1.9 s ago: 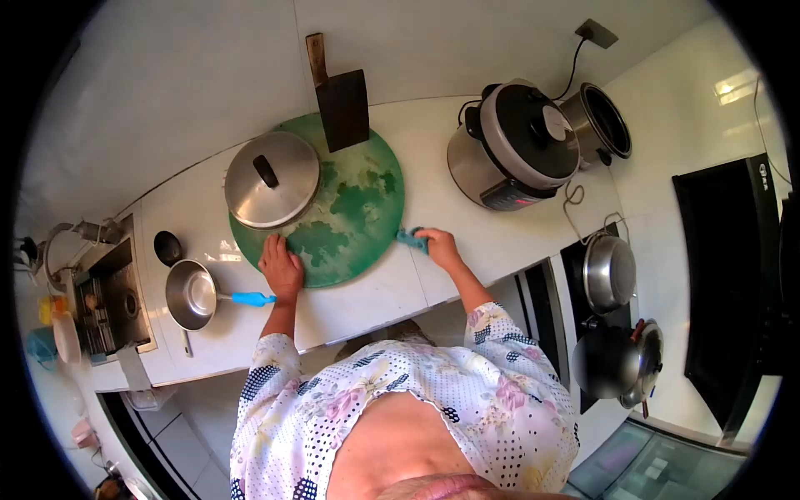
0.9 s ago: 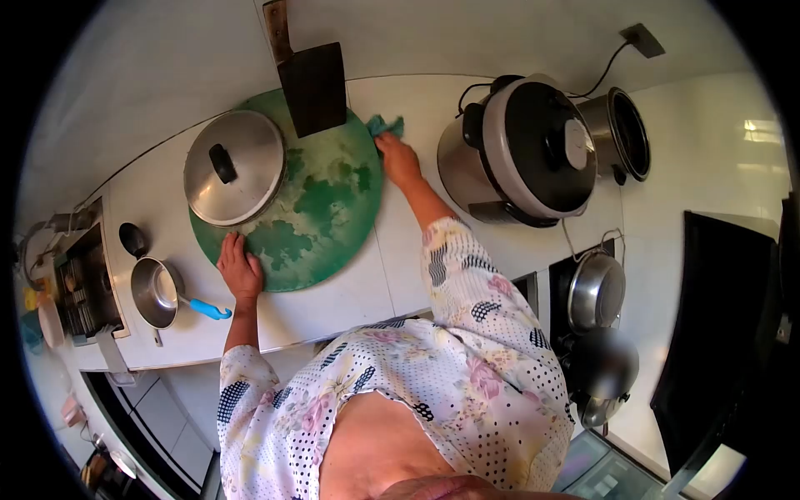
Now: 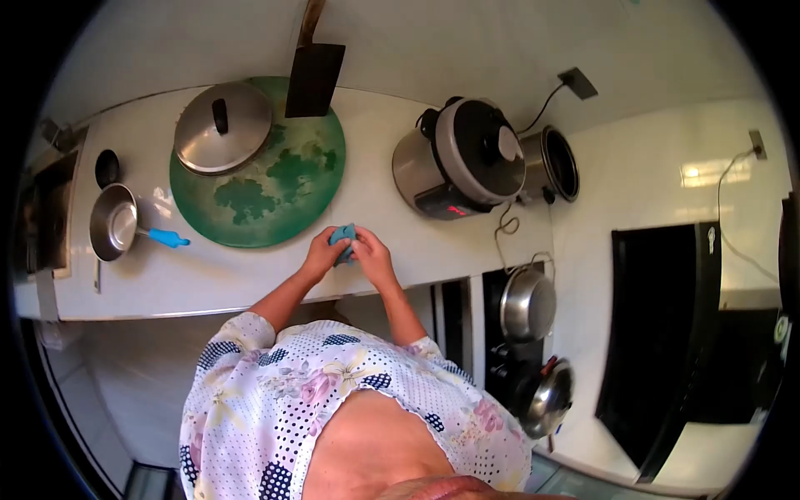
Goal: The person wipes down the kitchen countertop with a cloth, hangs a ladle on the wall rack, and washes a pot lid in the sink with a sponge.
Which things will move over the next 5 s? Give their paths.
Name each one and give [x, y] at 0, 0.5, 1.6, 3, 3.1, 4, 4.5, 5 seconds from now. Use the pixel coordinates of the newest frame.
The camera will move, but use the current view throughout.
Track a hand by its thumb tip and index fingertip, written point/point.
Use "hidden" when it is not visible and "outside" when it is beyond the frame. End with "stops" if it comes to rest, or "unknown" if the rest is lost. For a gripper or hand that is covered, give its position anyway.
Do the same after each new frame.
teal cleaning cloth: [342, 240] [407, 126] [404, 156] [395, 181] [388, 179] [399, 179] [396, 184] [402, 176]
left hand: [348, 241]/[346, 232] [418, 146]/[416, 133] [416, 175]/[417, 161] [403, 187]/[404, 176] [399, 183]/[399, 173] [403, 177]/[398, 173] [399, 170]/[394, 173] [404, 168]/[400, 170]
right hand: [358, 240]/[356, 230] [516, 200]/[510, 194] [506, 187]/[498, 177] stops

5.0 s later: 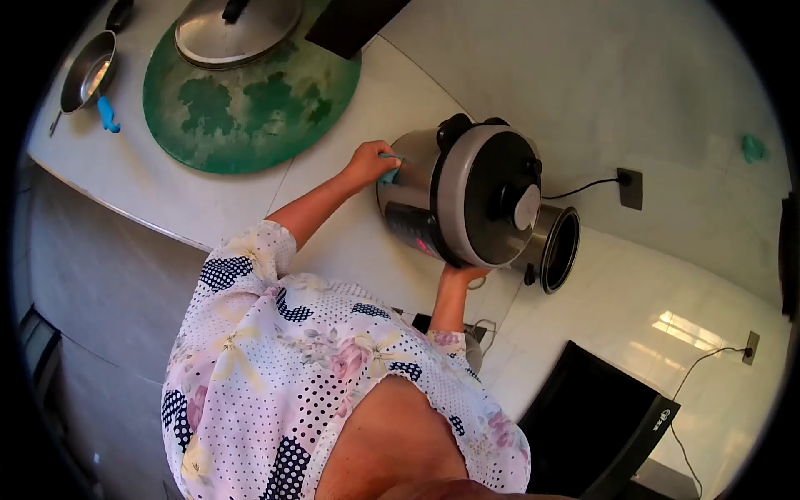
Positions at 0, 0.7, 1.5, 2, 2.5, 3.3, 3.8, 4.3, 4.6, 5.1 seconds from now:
teal cleaning cloth: [389, 170] [397, 195] [405, 204] [374, 197] [375, 156] [385, 131] [363, 195] [323, 234] [356, 259] hidden
left hand: [397, 162]/[390, 162] [404, 206]/[404, 196] [411, 209]/[409, 201] [373, 192]/[371, 185] [382, 167]/[387, 158] [377, 134]/[379, 130] [355, 208]/[361, 203] [316, 233]/[324, 224] [347, 270]/[359, 248] [208, 246]/[210, 230]

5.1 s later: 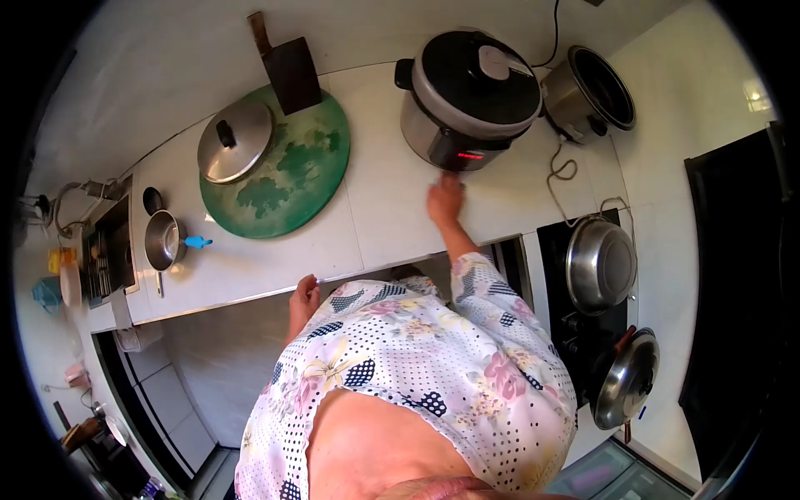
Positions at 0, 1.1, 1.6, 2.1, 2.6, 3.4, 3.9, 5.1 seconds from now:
teal cleaning cloth: hidden [378, 228] [442, 186] [437, 170] [446, 172] [449, 175] [454, 168] [468, 175]
left hand: [317, 288]/[312, 276] [369, 244]/[367, 231] [442, 184]/[441, 183] [441, 172]/[442, 173] [440, 167]/[441, 169] [445, 172]/[445, 173] [448, 161]/[450, 166] [472, 189]/[466, 172]
right hand: [432, 188]/[443, 174] [396, 216]/[388, 210] [564, 110]/[551, 106] [528, 69]/[517, 73] [526, 68]/[516, 70] [528, 65]/[521, 71] [528, 67]/[519, 68] [505, 160]/[496, 157]

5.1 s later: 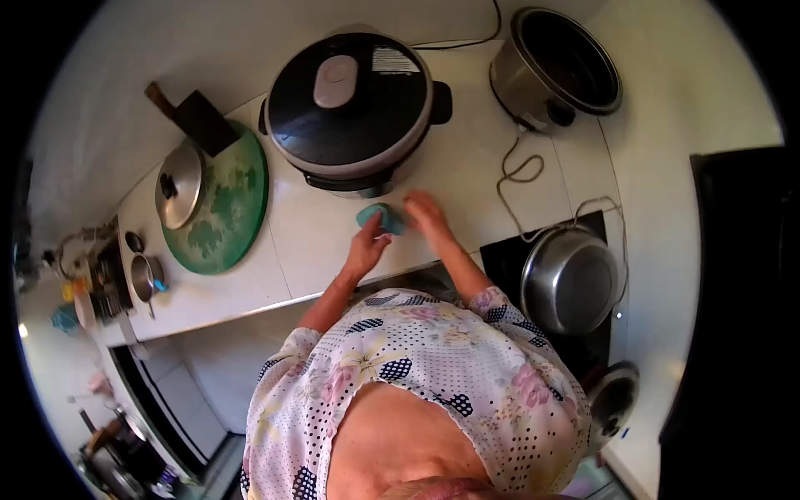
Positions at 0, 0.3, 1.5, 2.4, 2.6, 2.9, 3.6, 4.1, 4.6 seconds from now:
teal cleaning cloth: [379, 219] [428, 187] [449, 130] [447, 150] [427, 181] [462, 143] [455, 123] [415, 187] [428, 204]
left hand: [383, 234]/[378, 215] [363, 237]/[366, 220] [337, 275]/[337, 262] [354, 279]/[352, 271] [361, 278]/[356, 266] [357, 280]/[354, 268] [359, 296]/[354, 285] [346, 310]/[342, 299] [330, 313]/[327, 304]
right hand: [416, 196]/[412, 191] [429, 193]/[429, 181] [437, 150]/[440, 138] [437, 157]/[446, 148] [420, 201]/[421, 191] [455, 152]/[464, 143] [450, 131]/[451, 122] [412, 216]/[405, 205] [445, 209]/[443, 196]

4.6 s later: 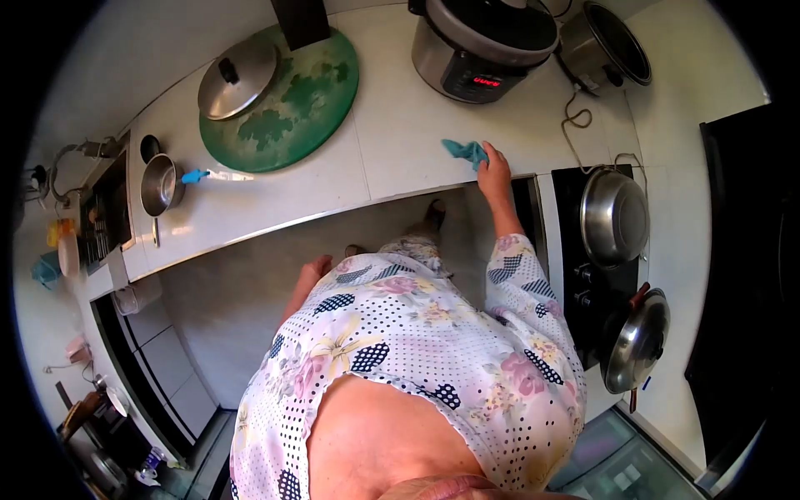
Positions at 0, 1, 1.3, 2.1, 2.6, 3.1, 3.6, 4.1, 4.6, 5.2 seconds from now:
teal cleaning cloth: [466, 151] [380, 97] [391, 152] [390, 106] [400, 90] [403, 81] [396, 107] [390, 123] [395, 124] [370, 146]
left hand: [334, 271]/[332, 260] [333, 315]/[329, 309] [352, 320]/[348, 316] [349, 322]/[348, 319] [333, 328]/[329, 323] [333, 331]/[330, 329] [334, 324]/[330, 322] [334, 323]/[332, 320] [342, 324]/[337, 323] [339, 327]/[337, 324]
right hand: [486, 159]/[485, 144] [387, 87]/[389, 71] [395, 143]/[385, 133] [401, 112]/[396, 105] [406, 94]/[402, 86] [411, 96]/[406, 87] [402, 109]/[400, 102] [393, 127]/[390, 118] [406, 120]/[395, 120] [382, 150]/[374, 148]

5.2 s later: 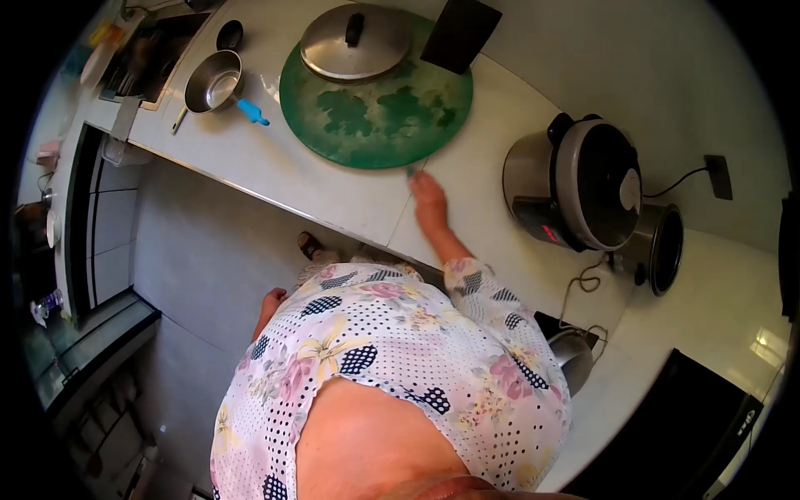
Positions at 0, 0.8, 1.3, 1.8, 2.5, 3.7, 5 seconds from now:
teal cleaning cloth: [412, 174] [428, 197] [449, 210] [397, 206] [425, 210] [479, 234] hidden
steel saucepan with blue handle: [214, 81] [214, 81] [214, 81] [214, 81] [214, 81] [214, 81] [473, 162]
left hand: [285, 297]/[283, 292] [268, 292]/[268, 287] [253, 311]/[253, 306] [257, 291]/[258, 285] [266, 249]/[267, 244] [283, 198]/[283, 190] [375, 159]/[386, 148]
right hand: [420, 184]/[415, 177] [438, 209]/[433, 193] [458, 222]/[454, 206] [406, 221]/[402, 204] [434, 221]/[431, 206] [477, 241]/[486, 232] [440, 210]/[442, 193]

